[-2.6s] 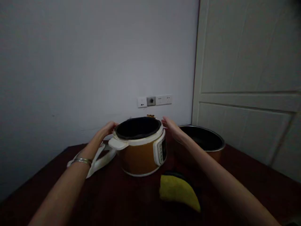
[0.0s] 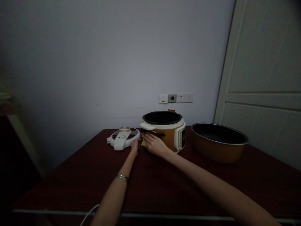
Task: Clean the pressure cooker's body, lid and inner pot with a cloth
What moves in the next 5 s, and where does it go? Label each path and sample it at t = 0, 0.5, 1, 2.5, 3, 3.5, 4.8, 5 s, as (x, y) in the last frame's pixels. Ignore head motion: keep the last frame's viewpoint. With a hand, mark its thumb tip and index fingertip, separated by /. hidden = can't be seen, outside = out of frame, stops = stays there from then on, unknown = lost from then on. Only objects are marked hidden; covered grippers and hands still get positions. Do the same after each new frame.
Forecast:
yellow and black cloth: (151, 137) (150, 134) (150, 137) hidden (149, 137) (158, 146) (162, 143) (162, 133)
left hand: (140, 140)/(141, 140) (143, 138)/(143, 135) (148, 132)/(146, 127) unknown
right hand: (147, 144)/(142, 139) (146, 138)/(141, 137) (179, 163)/(174, 163) (180, 166)/(175, 166) (180, 167)/(175, 167) (180, 168)/(175, 168) (181, 171)/(176, 171) (181, 171)/(176, 171)

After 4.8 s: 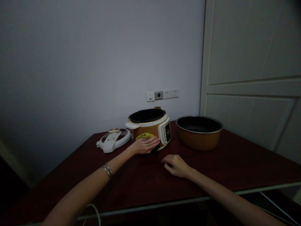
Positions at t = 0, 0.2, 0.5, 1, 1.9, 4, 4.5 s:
yellow and black cloth: (147, 140) (147, 131) (147, 130) (147, 144) (144, 137) hidden (145, 137)
left hand: (151, 149)/(160, 144) (152, 138)/(158, 131) (152, 137)/(158, 128) (151, 153)/(159, 148) (148, 140)/(150, 130) unknown

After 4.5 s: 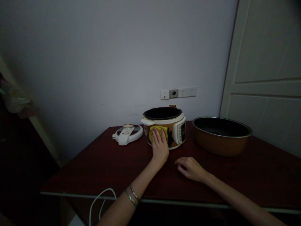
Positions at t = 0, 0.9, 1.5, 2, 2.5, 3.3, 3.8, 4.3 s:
yellow and black cloth: (160, 134) (170, 139) (170, 122) (162, 133) (165, 144) (170, 153) (190, 140) (180, 137)
left hand: (167, 141)/(164, 129) (170, 148)/(179, 142) (170, 129)/(176, 124) (156, 122)/(163, 124) (154, 131)/(164, 137) (163, 151)/(169, 149) (154, 145)/(157, 139) (144, 141)/(145, 137)
right hand: (179, 165)/(175, 166) (179, 166)/(175, 166) (179, 166)/(175, 166) (185, 142)/(181, 140) (173, 148)/(173, 145) (179, 149)/(174, 148) (191, 137)/(193, 132) (180, 139)/(175, 132)

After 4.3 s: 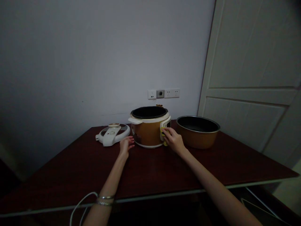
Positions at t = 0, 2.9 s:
yellow and black cloth: (166, 135) (164, 146)
right hand: (166, 136)/(161, 130) (162, 143)/(160, 140)

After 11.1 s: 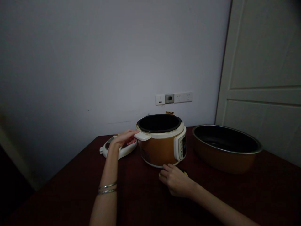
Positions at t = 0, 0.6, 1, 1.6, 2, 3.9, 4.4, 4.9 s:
yellow and black cloth: (179, 175) (180, 175) (180, 176) (180, 176) (166, 180) (173, 183) stops
orange and white pressure cooker body: (161, 141) (161, 141) (161, 141) (161, 141) (161, 141) (156, 129) stops
left hand: (140, 132)/(135, 140) (139, 132)/(136, 139) (139, 132)/(136, 139) (134, 129)/(133, 135) (140, 130)/(138, 140) (134, 116)/(136, 117) (128, 119)/(129, 122) (125, 140)/(124, 136)
right hand: (166, 185)/(161, 182) (166, 182)/(159, 180) (166, 182)/(159, 181) (166, 182)/(159, 182) (166, 180)/(159, 172) (177, 108)/(177, 109) (174, 109)/(176, 106) (165, 173)/(158, 163)

